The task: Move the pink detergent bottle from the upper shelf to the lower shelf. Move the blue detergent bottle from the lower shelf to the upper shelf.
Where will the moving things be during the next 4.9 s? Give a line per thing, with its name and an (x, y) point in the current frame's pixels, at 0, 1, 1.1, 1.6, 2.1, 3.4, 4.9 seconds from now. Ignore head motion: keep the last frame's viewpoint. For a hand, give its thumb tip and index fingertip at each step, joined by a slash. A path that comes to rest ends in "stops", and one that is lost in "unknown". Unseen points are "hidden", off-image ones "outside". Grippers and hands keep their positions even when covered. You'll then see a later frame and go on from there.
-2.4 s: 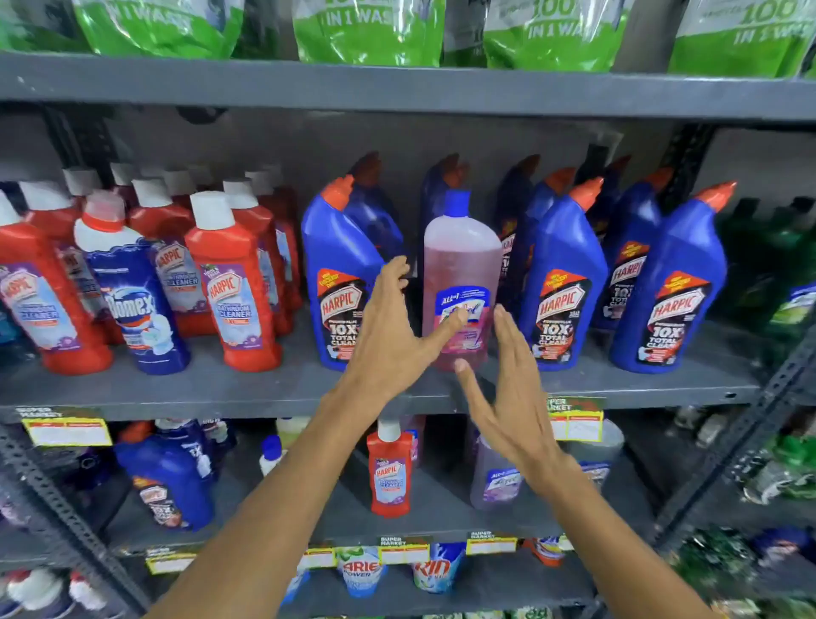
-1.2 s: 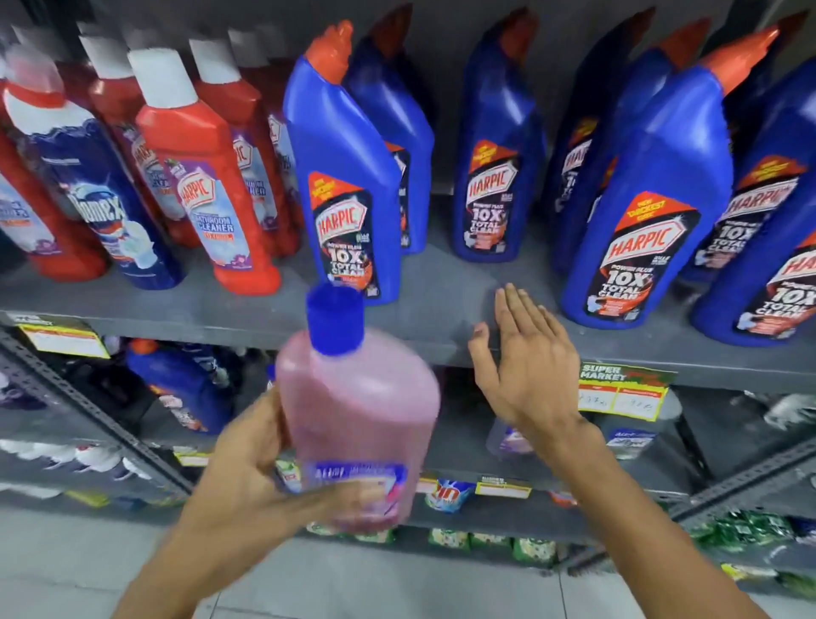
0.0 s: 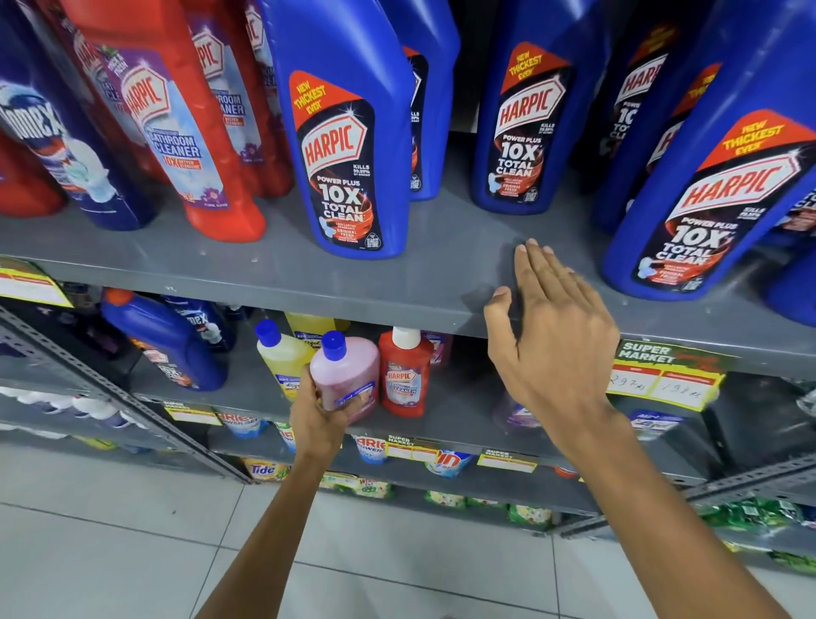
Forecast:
blue Harpic bottle with orange cap: (163, 340) (163, 340) (163, 340) (163, 340) (165, 339) (497, 92) (532, 119)
left hand: (363, 404)/(325, 365) (253, 476)/(246, 463) (209, 465)/(203, 455) (166, 378)/(157, 344) (168, 365)/(169, 338) (511, 236)/(479, 138) (536, 189)/(516, 131)
right hand: (512, 287)/(537, 250) (373, 363)/(395, 300) (265, 421)/(275, 359) (229, 392)/(250, 367) (234, 391)/(252, 365) (558, 283)/(571, 241) (551, 300)/(561, 267)

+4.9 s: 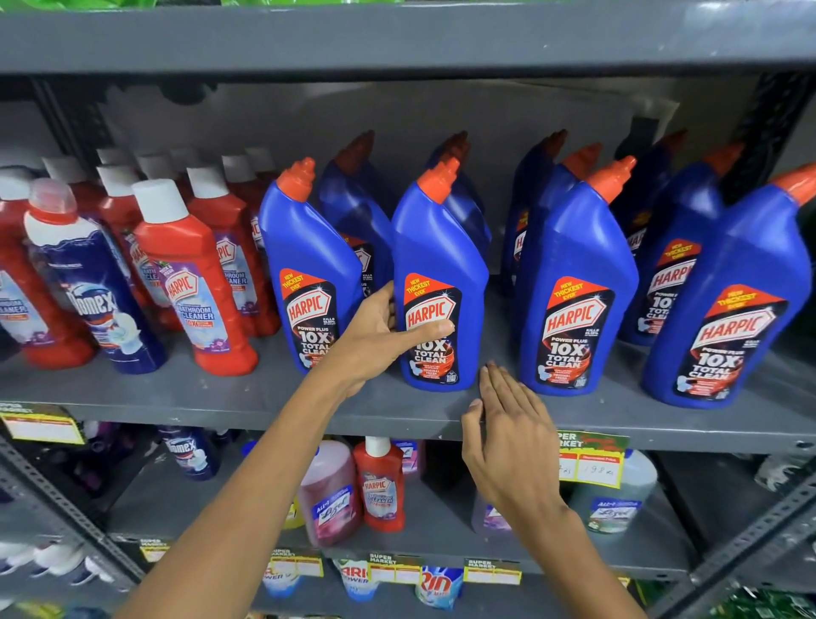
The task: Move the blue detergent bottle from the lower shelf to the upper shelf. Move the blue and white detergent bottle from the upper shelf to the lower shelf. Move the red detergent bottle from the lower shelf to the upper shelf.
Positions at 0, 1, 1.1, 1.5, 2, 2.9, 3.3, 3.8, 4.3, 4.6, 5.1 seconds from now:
blue and white Domex bottle: (93, 281) (93, 281) (93, 281) (93, 279) outside (154, 472) stops
left hand: (448, 326)/(432, 288) (78, 359)/(68, 355) (70, 345)/(51, 333) (128, 321)/(108, 283) (17, 505)/(34, 463) (158, 504)/(158, 471) (155, 501)/(155, 467) (130, 535)/(106, 533) (374, 556)/(363, 523) (389, 488)/(359, 435) (393, 499)/(376, 454)
right hand: (478, 402)/(487, 375) (217, 427)/(232, 374) (161, 420)/(175, 371) (142, 397)/(168, 367) (137, 390)/(164, 361) (135, 391)/(161, 361) (134, 390)/(162, 363) (137, 430)/(144, 392) (410, 560)/(428, 527) (420, 544)/(437, 514) (419, 542)/(433, 513)

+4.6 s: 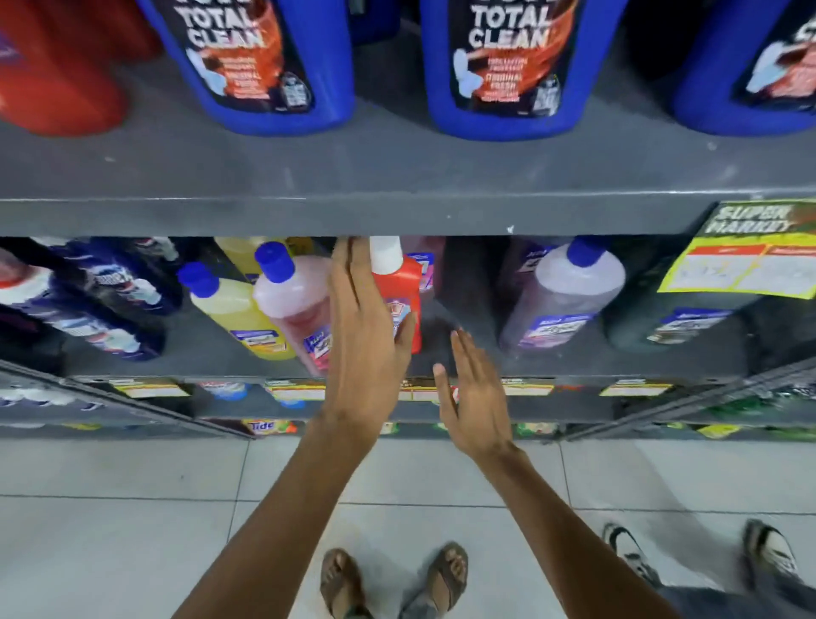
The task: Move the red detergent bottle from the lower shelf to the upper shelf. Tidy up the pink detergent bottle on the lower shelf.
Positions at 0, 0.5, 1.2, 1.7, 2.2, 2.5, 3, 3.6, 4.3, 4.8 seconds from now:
red Harpic bottle with white cap: (399, 296) (403, 305) (217, 325) outside outside outside outside outside outside hidden
left hand: (405, 315)/(354, 246) (410, 327)/(382, 272) (217, 366)/(175, 262) unknown
right hand: (442, 369)/(460, 337) (440, 366)/(455, 335) (392, 353)/(399, 309) outside outside outside outside (91, 323)/(77, 259) (424, 366)/(438, 331) (434, 366)/(444, 335)

